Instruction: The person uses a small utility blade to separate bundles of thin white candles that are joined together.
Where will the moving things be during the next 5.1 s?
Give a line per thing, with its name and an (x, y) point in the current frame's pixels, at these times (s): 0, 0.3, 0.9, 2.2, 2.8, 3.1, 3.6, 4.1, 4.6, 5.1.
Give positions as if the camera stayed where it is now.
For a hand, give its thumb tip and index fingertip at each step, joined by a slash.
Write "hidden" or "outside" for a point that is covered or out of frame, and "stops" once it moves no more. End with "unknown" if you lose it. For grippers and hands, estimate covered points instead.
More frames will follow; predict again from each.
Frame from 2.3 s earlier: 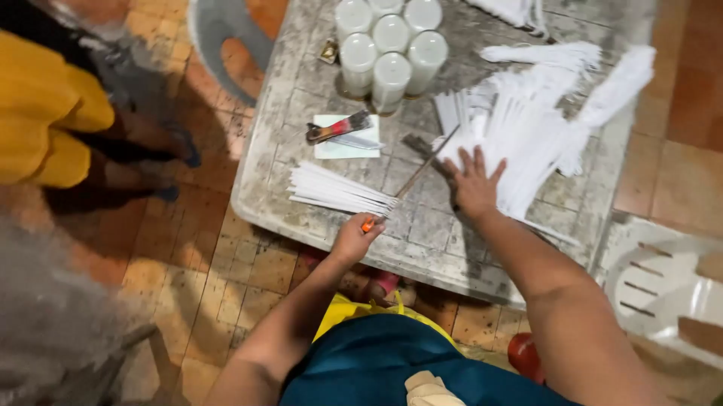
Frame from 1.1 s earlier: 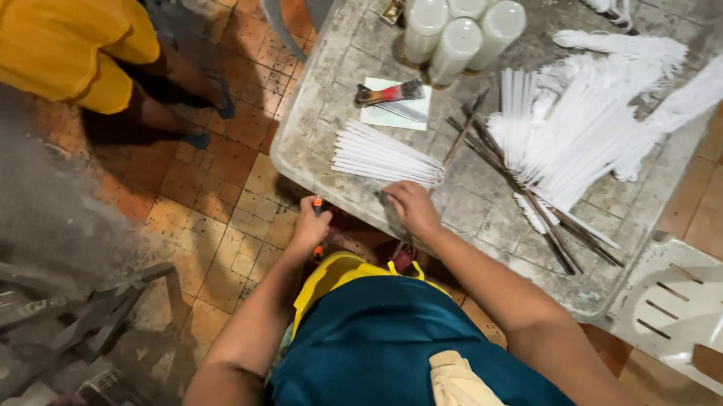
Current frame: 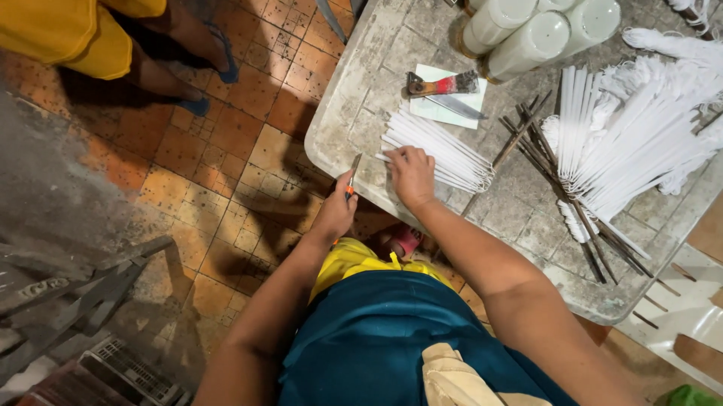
orange and black utility knife: (351, 183) (353, 182) (361, 179) (361, 178) (362, 174) (366, 173) (370, 172) (361, 175) (359, 171) (367, 170)
left hand: (356, 197)/(352, 171) (353, 197)/(352, 178) (359, 200)/(362, 168) (359, 197)/(361, 164) (358, 197)/(362, 162) (361, 195)/(367, 160) (369, 196)/(371, 162) (360, 195)/(360, 159) (357, 194)/(358, 158) (365, 195)/(368, 159)
right hand: (390, 166)/(386, 156) (384, 167)/(385, 162) (384, 167)/(382, 161) (390, 174)/(389, 170) (387, 161)/(387, 156) (389, 158)/(384, 154) (388, 158)/(383, 153) (391, 167)/(392, 167) (392, 153)/(392, 144) (386, 157)/(386, 151)

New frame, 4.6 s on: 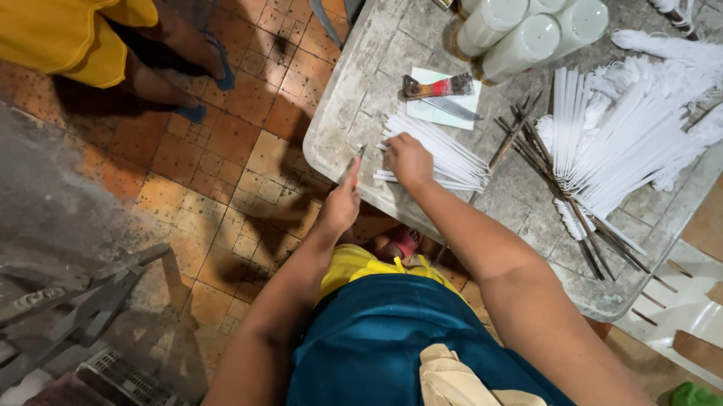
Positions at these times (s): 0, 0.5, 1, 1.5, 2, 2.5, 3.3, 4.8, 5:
orange and black utility knife: (356, 171) (363, 169) (367, 168) (367, 168) (354, 174) (364, 168) (372, 168) stops
left hand: (354, 194)/(354, 158) (362, 194)/(364, 159) (365, 191)/(368, 157) (366, 191)/(366, 159) (355, 195)/(355, 156) (361, 192)/(366, 157) (369, 190)/(372, 158) stops
right hand: (388, 154)/(387, 145) (382, 158)/(381, 152) (383, 154)/(379, 152) (381, 155)/(377, 151) (391, 171)/(391, 164) (387, 154)/(389, 150) (386, 155)/(382, 152) stops

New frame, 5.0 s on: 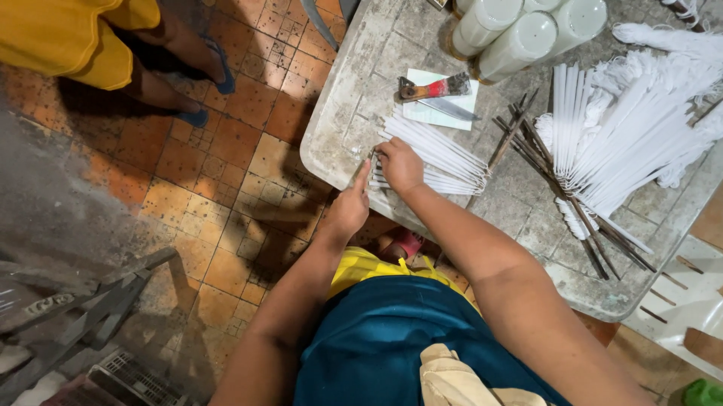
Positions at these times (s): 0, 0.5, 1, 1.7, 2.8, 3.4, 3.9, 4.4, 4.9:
orange and black utility knife: (367, 170) (365, 174) (356, 170) (368, 166) (352, 167) (360, 160) (364, 161) (368, 160) (352, 168)
right hand: (380, 158)/(378, 152) (380, 156)/(381, 150) (391, 153)/(390, 142) (385, 150)/(380, 148) (390, 146)/(389, 140) (378, 149)/(379, 143) (378, 149)/(379, 143) (378, 149)/(379, 144) (380, 157)/(379, 153)

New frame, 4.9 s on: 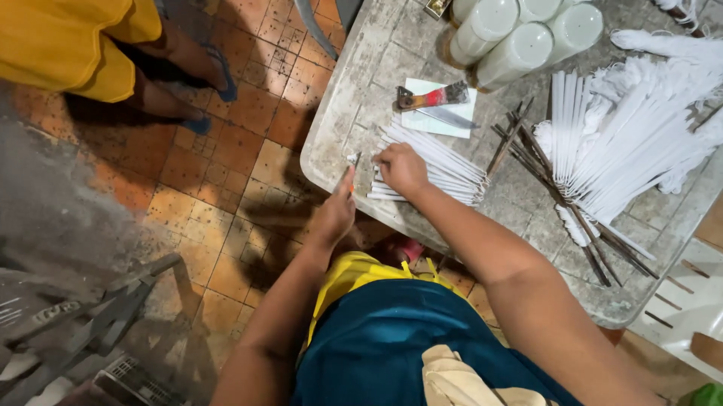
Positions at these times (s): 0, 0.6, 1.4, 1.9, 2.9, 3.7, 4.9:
orange and black utility knife: (351, 180) (361, 172) (370, 175) (356, 174) (370, 169) (362, 167) (372, 168)
left hand: (355, 199)/(357, 164) (357, 194)/(362, 160) (367, 201)/(372, 164) (354, 196)/(358, 159) (365, 192)/(369, 159) (361, 191)/(363, 155) (368, 190)/(372, 158)
right hand: (380, 167)/(379, 163) (382, 156)/(381, 152) (382, 156)/(381, 152) (390, 153)/(390, 147) (380, 155)/(379, 150) (387, 149)/(386, 142) (384, 151)/(384, 147)

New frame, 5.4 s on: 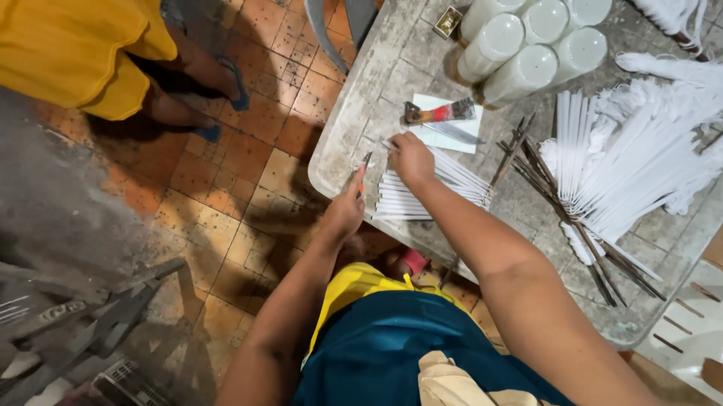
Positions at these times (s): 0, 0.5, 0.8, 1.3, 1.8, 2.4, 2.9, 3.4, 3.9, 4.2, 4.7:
orange and black utility knife: (363, 176) (368, 179) (373, 178) (382, 176) (367, 179) (374, 174) (379, 173) (364, 180) (369, 180) (373, 177) (375, 177)
left hand: (361, 201)/(363, 166) (364, 202)/(368, 166) (371, 199)/(372, 165) (377, 199)/(380, 168) (366, 200)/(366, 166) (370, 196)/(373, 163) (375, 195)/(378, 164) (363, 201)/(362, 165) (366, 202)/(369, 166) (370, 198)/(371, 165) (373, 200)/(374, 165)
right hand: (392, 153)/(391, 143) (389, 161)/(389, 156) (389, 161)/(387, 157) (388, 163)/(387, 159) (409, 158)/(406, 152) (390, 159)/(387, 154) (391, 158)/(388, 155) (409, 153)/(406, 147) (392, 160)/(391, 155) stops

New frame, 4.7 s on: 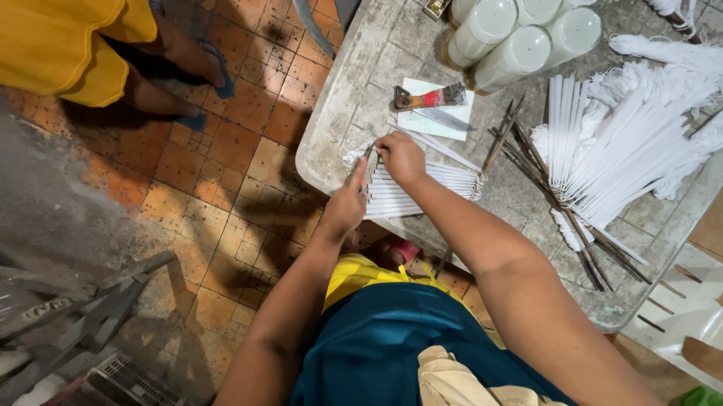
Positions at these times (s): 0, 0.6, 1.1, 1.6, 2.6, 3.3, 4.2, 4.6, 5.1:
right hand: (380, 151)/(379, 146) (379, 155)/(378, 151) (400, 143)/(394, 135) (404, 152)/(404, 135) (383, 149)/(382, 144) (386, 148)/(383, 144) (434, 151)/(439, 144) (413, 153)/(412, 143) (386, 150)/(385, 143)

